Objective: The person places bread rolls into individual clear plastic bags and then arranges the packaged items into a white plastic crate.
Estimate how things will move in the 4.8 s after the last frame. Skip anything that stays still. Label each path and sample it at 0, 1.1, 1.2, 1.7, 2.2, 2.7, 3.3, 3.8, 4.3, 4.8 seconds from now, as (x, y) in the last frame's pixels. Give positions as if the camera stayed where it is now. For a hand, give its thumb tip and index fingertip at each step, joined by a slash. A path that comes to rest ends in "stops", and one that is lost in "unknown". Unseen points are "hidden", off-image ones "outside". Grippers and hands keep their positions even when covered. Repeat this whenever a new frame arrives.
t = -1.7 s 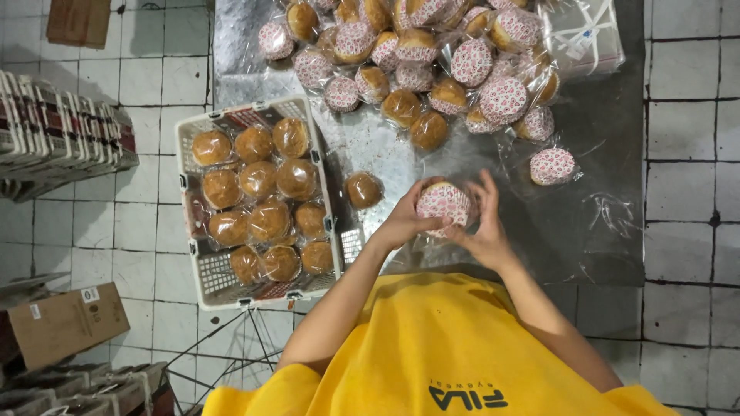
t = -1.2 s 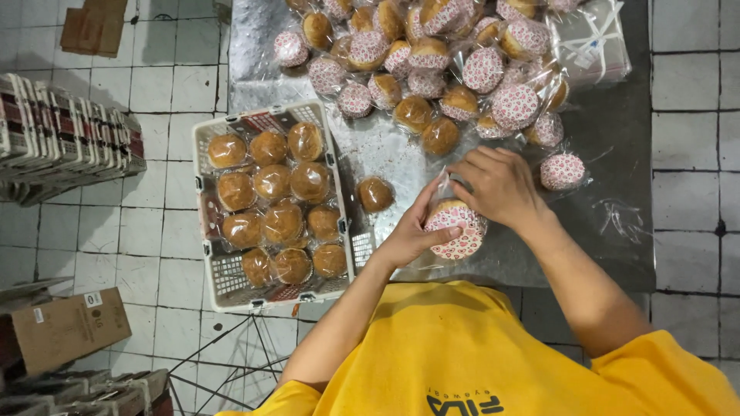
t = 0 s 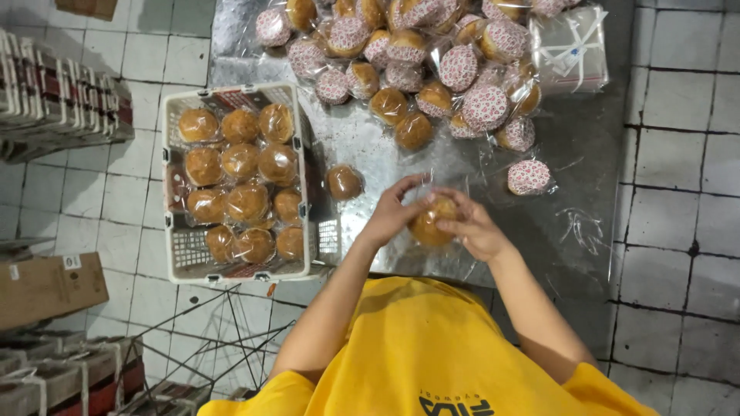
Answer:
bagged bread roll in floral paper cup: (434, 221) (394, 194) (385, 182) stops
bagged bread roll in floral paper cup: (413, 129) (413, 129) (413, 129) (409, 147) (426, 193) (441, 198) (444, 196) (455, 222) (465, 230) (480, 230)
left hand: (441, 199)/(423, 171) (378, 227)/(371, 206) (359, 218)/(356, 186) (369, 226)/(370, 195) (426, 196)/(424, 185) (440, 192)/(430, 160) (427, 210)/(446, 158) (446, 234)/(447, 165) (460, 240)/(461, 167) (472, 239)/(474, 164)
right hand: (431, 226)/(436, 189) (388, 206)/(404, 187) (377, 205)/(385, 183) (398, 158)/(416, 136) (457, 203)/(449, 167) (457, 207)/(463, 170) (470, 147)/(477, 131) (466, 169)/(467, 160) (487, 182)/(489, 175) (640, 171)/(640, 169)

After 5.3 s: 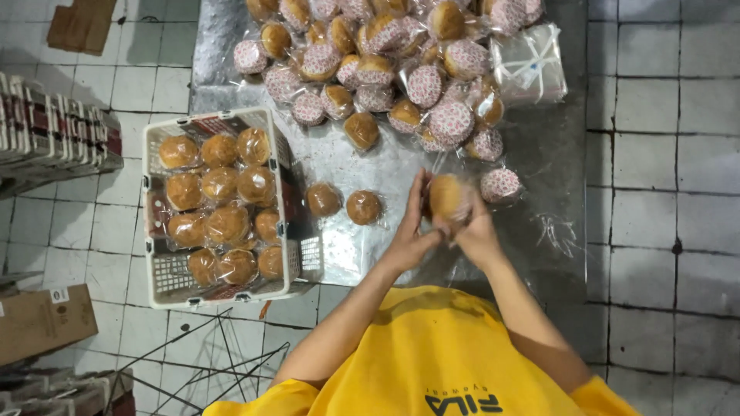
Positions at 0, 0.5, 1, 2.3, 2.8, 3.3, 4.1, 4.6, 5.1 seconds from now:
bagged bread roll in floral paper cup: (449, 200) (444, 241) (429, 251) (405, 198) stops
bagged bread roll in floral paper cup: (499, 185) (499, 185) (499, 185) (464, 208) (426, 235) (424, 253) (431, 196) (414, 241) (408, 250)
left hand: (449, 231)/(419, 168) (420, 185)/(426, 188) (412, 248)/(411, 250) (463, 259)/(445, 183) (427, 235)/(424, 180) (428, 265)/(423, 180) (432, 218)/(407, 171) (397, 199)/(394, 193) (372, 213)/(375, 211)
right hand: (436, 227)/(455, 186) (474, 197)/(475, 201) (440, 246)/(446, 248) (483, 192)/(460, 198) (438, 189)/(439, 183) (438, 172)/(441, 175) (413, 220)/(432, 184) (427, 238)/(422, 202) (443, 199)/(445, 201)

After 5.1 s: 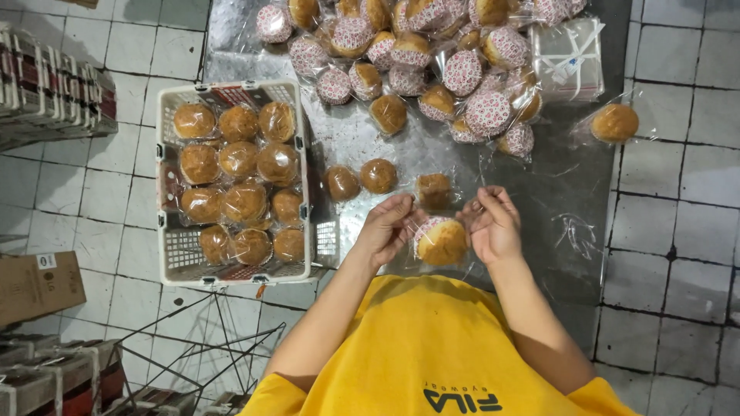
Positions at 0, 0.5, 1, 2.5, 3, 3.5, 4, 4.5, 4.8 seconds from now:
bagged bread roll in floral paper cup: (441, 240) (436, 239) (399, 243) (366, 217) stops
bagged bread roll in floral paper cup: (488, 112) (488, 112) (488, 112) (463, 220) (474, 242) (457, 225) (482, 216) (474, 246) (472, 242)
left hand: (409, 201)/(411, 199) (405, 207)/(403, 204) (381, 251)/(379, 248) (471, 220)/(470, 171) (489, 252)/(494, 168) (464, 211)/(465, 181) (489, 191)/(468, 161) (460, 200)/(470, 202) (453, 200)/(453, 200)
right hand: (483, 191)/(485, 193) (470, 194)/(472, 196) (413, 241)/(419, 244) (493, 190)/(502, 173) (495, 176)/(496, 173) (530, 242)/(529, 233) (479, 224)/(484, 191) (497, 214)/(496, 214) (506, 203)/(500, 205)

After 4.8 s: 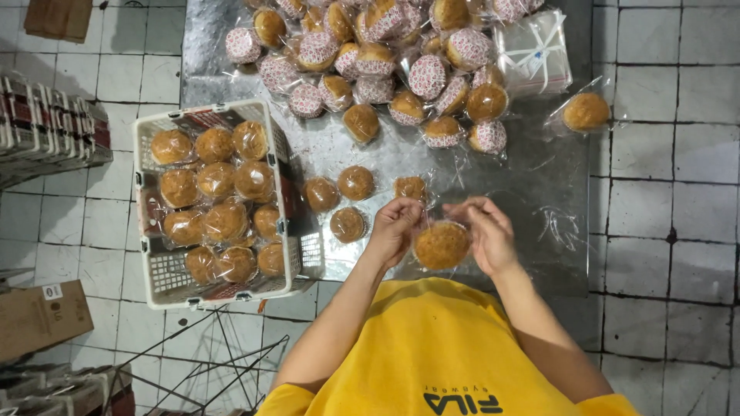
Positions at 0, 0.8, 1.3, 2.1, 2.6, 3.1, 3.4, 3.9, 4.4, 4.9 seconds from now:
bagged bread roll in floral paper cup: (442, 245) (378, 222) stops
bagged bread roll in floral paper cup: (488, 136) (488, 136) (480, 172) (405, 234) (419, 259) (413, 229) (470, 212) (473, 250) (448, 251) (420, 238)
left hand: (420, 205)/(420, 204) (390, 257)/(397, 260) (439, 241)/(423, 219) (410, 232)/(407, 179) (430, 265)/(421, 188) (423, 225)/(405, 180) (488, 233)/(435, 168) (446, 195)/(451, 191) (429, 253)/(424, 252) (415, 256)/(404, 229)
right hand: (473, 204)/(467, 205) (443, 201)/(447, 205) (465, 164)/(495, 164) (452, 182)/(457, 180) (439, 182)/(440, 182) (499, 243)/(497, 237) (454, 213)/(469, 179) (507, 198)/(515, 200) (457, 249)/(464, 252) (436, 216)/(434, 209)

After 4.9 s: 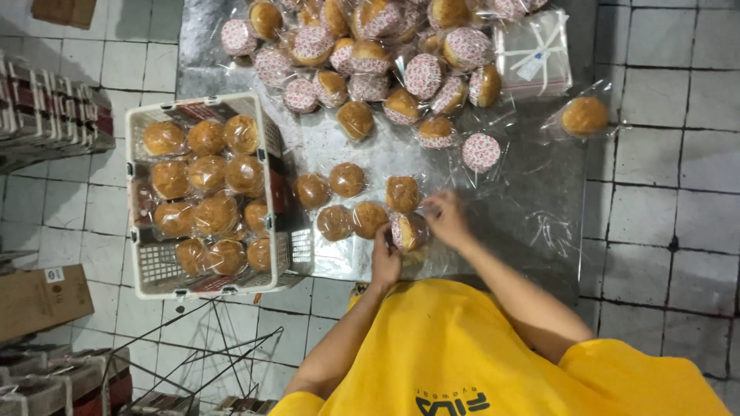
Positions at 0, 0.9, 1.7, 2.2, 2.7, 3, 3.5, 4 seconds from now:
bagged bread roll in floral paper cup: (407, 231) (405, 247) stops
bagged bread roll in floral paper cup: (480, 153) (415, 205) (424, 235) (430, 246) (422, 215) (466, 193) (481, 232) (462, 217)
left hand: (401, 249)/(392, 222) (419, 222)/(412, 185) (419, 222)/(416, 167) (430, 237)/(430, 180) (423, 210)/(414, 170) (462, 214)/(428, 165) (471, 176)/(472, 176) (446, 218)/(440, 213)
right hand: (427, 210)/(424, 203) (432, 209)/(443, 179) (432, 173)/(431, 163) (442, 174)/(443, 176) (500, 223)/(498, 210) (450, 210)/(466, 188) (518, 183)/(519, 182) (478, 214)/(479, 222)

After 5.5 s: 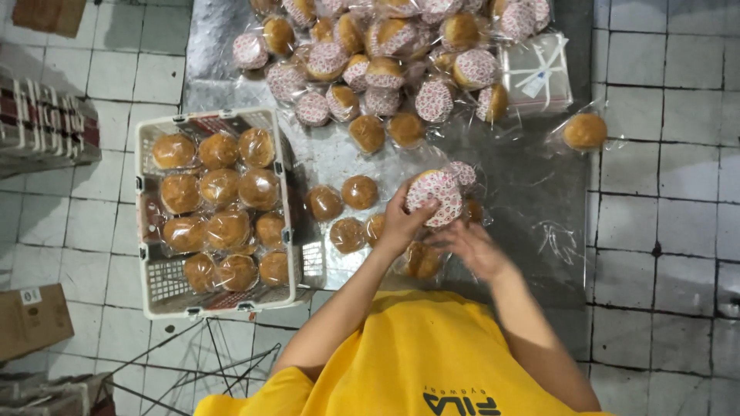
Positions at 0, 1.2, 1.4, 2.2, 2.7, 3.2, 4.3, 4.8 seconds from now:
bagged bread roll in floral paper cup: (435, 198) (413, 238) (404, 220) (479, 226) (530, 226) (528, 208) (528, 208) hidden
bagged bread roll in floral paper cup: (460, 174) (460, 174) (460, 174) (460, 174) (460, 174) (450, 181) (427, 260) (476, 265)
left hand: (439, 205)/(426, 182) (414, 226)/(408, 197) (423, 225)/(401, 192) (458, 216)/(452, 213) (473, 234)/(463, 225) (424, 250)/(420, 233) (426, 273)/(423, 192) (474, 275)/(477, 199)
right hand: (455, 218)/(452, 225) (507, 224)/(503, 211) (418, 246)/(428, 204) (498, 222)/(510, 225) (515, 238)/(540, 222) (447, 200)/(440, 163) (453, 174)/(451, 173) (485, 193)/(490, 193)

